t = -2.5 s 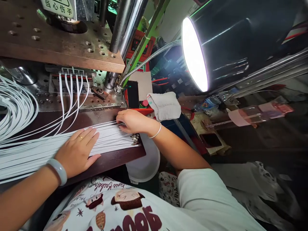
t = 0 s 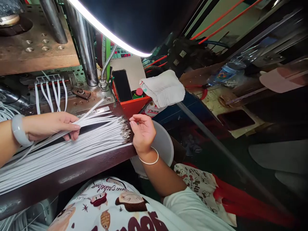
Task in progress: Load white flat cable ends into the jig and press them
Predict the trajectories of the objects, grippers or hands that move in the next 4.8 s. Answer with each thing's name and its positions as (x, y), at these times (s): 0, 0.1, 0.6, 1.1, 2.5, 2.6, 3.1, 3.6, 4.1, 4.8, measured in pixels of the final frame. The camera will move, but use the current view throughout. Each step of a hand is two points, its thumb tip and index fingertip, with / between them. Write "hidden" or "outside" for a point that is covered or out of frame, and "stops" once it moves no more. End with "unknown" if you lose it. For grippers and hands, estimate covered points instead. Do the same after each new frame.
slotted metal jig bar: (96, 112) (96, 112) hidden hidden (92, 131) (92, 131) (87, 135) (90, 133) (85, 134) (82, 134)
bunch of white flat cables: (77, 124) (78, 124) (81, 121) (39, 153) (76, 147) (77, 153) (76, 160) (80, 157) (76, 160) (75, 162)
left hand: (85, 130)/(76, 138) (87, 130)/(78, 137) (90, 128)/(77, 134) (62, 128)/(75, 128) (68, 129)/(77, 129) (66, 131)/(78, 130) (68, 132)/(74, 132) (70, 136)/(80, 137) (67, 136)/(74, 136) (55, 145)/(69, 143)
right hand: (132, 122)/(133, 117) (132, 121)/(133, 117) (100, 126)/(92, 120) (72, 119)/(66, 115) (94, 124)/(93, 127) (92, 128)/(90, 131) (88, 134)/(87, 136) (93, 125)/(88, 128) (92, 130)/(89, 133) (110, 116)/(108, 119)

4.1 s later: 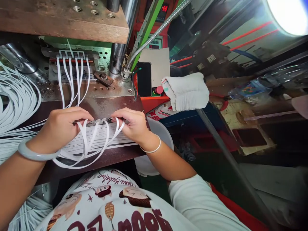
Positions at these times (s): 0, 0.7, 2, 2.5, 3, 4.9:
slotted metal jig bar: (100, 121) (98, 122) (99, 121) (98, 122) (98, 122) (93, 121)
slotted metal jig bar: (72, 59) (72, 59) (72, 59) (72, 59) (84, 78) (90, 92)
bunch of white flat cables: (73, 89) (73, 89) (73, 89) (73, 89) (84, 105) hidden
left hand: (87, 120)/(94, 122) (76, 127)/(88, 127) (82, 125)/(89, 119) (53, 89)/(56, 75) (65, 80)/(60, 80) unknown
right hand: (115, 118)/(110, 121) (138, 107)/(134, 110) (120, 117)/(117, 122) (114, 94)/(109, 89) unknown

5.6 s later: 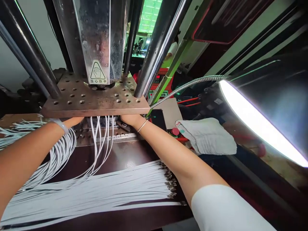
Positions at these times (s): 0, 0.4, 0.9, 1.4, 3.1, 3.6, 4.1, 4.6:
bunch of white flat cables: hidden hidden hidden hidden hidden (115, 161) (135, 163) (142, 167)
right hand: (119, 109)/(113, 110) (112, 124)/(105, 117) (137, 128)/(134, 122) (158, 211)/(144, 196) (139, 162)/(138, 151) (164, 214)/(165, 198) (160, 206)/(161, 194) (178, 164)/(164, 152)

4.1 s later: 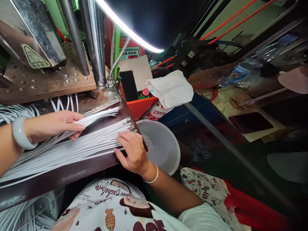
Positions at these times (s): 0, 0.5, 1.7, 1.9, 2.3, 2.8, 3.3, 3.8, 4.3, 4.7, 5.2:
slotted metal jig bar: (101, 107) (101, 107) (94, 112) (89, 122) (92, 135) (104, 132) (100, 132) (96, 134) (100, 131) (95, 133) (97, 132)
bunch of white flat cables: (86, 121) (94, 122) (65, 122) (54, 115) (59, 116) (96, 134) (97, 150) (96, 156) (96, 155) (97, 156) (94, 156)
left hand: (90, 130)/(79, 135) (100, 131)/(89, 130) (81, 111)/(89, 111) (73, 100)/(78, 101) (77, 106)/(79, 102) (88, 119)/(93, 122) (92, 131)/(98, 133) (82, 132)/(90, 133) (86, 137)/(94, 138) (78, 135)/(88, 131) (75, 132)/(82, 129)
right hand: (116, 148)/(115, 140) (117, 111)/(109, 105) (94, 113)/(92, 109) (101, 121)/(98, 118) (81, 117)/(82, 115) (107, 118)/(104, 121) (99, 130)/(99, 133) (105, 130)/(99, 131) (111, 125)/(106, 127) (107, 128)/(105, 132) (112, 125)/(109, 126)

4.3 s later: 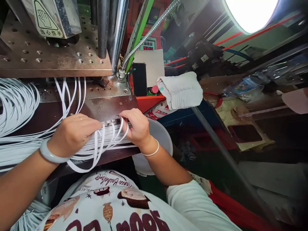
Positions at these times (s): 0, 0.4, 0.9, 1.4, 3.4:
slotted metal jig bar: (109, 122) (101, 123) (103, 122) (103, 123) (108, 124)
bunch of white flat cables: (70, 98) (70, 98) (70, 98) (70, 98) (92, 109)
left hand: (94, 126)/(101, 129) (83, 123)/(94, 120) (83, 120)/(91, 117) (85, 116)/(89, 115) (67, 89)/(63, 88)
right hand: (122, 117)/(116, 118) (115, 120)/(112, 124) (122, 117)/(119, 118) (122, 121)/(117, 125) (95, 75)/(99, 83)

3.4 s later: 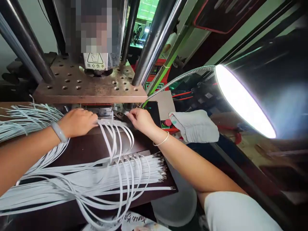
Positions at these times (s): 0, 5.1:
slotted metal jig bar: (113, 122) (128, 131)
right hand: (120, 112)/(122, 119) (138, 177)/(140, 163)

